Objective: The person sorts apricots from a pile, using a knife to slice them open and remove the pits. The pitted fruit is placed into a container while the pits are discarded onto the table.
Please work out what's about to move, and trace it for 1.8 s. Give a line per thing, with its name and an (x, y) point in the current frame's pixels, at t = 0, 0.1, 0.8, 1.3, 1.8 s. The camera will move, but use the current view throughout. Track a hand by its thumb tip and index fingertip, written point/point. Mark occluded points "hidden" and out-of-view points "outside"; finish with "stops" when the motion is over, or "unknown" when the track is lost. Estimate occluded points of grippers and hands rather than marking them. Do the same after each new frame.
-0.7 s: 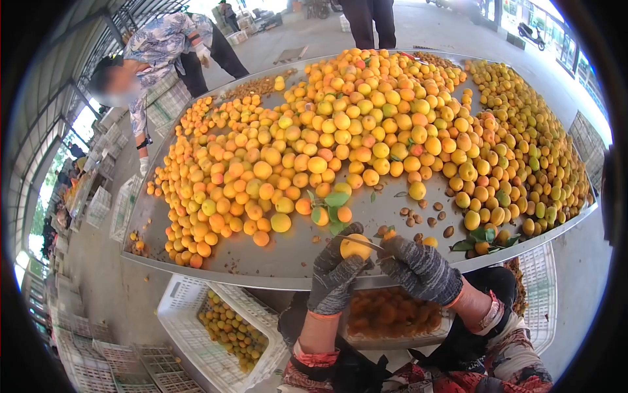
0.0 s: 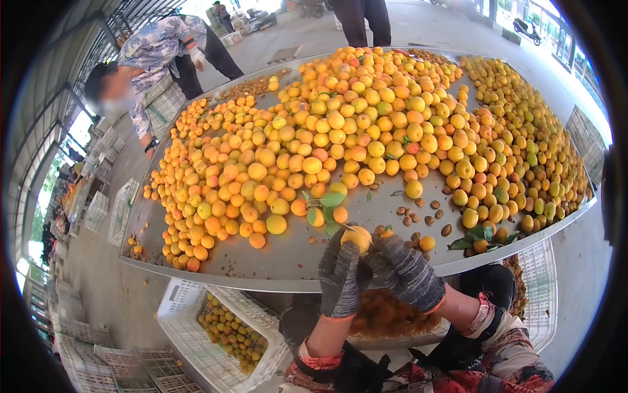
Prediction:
right hand: (380, 266)/(374, 246) (378, 265)/(372, 245) (374, 269)/(368, 245) (393, 262)/(380, 240) (378, 259)/(372, 244)

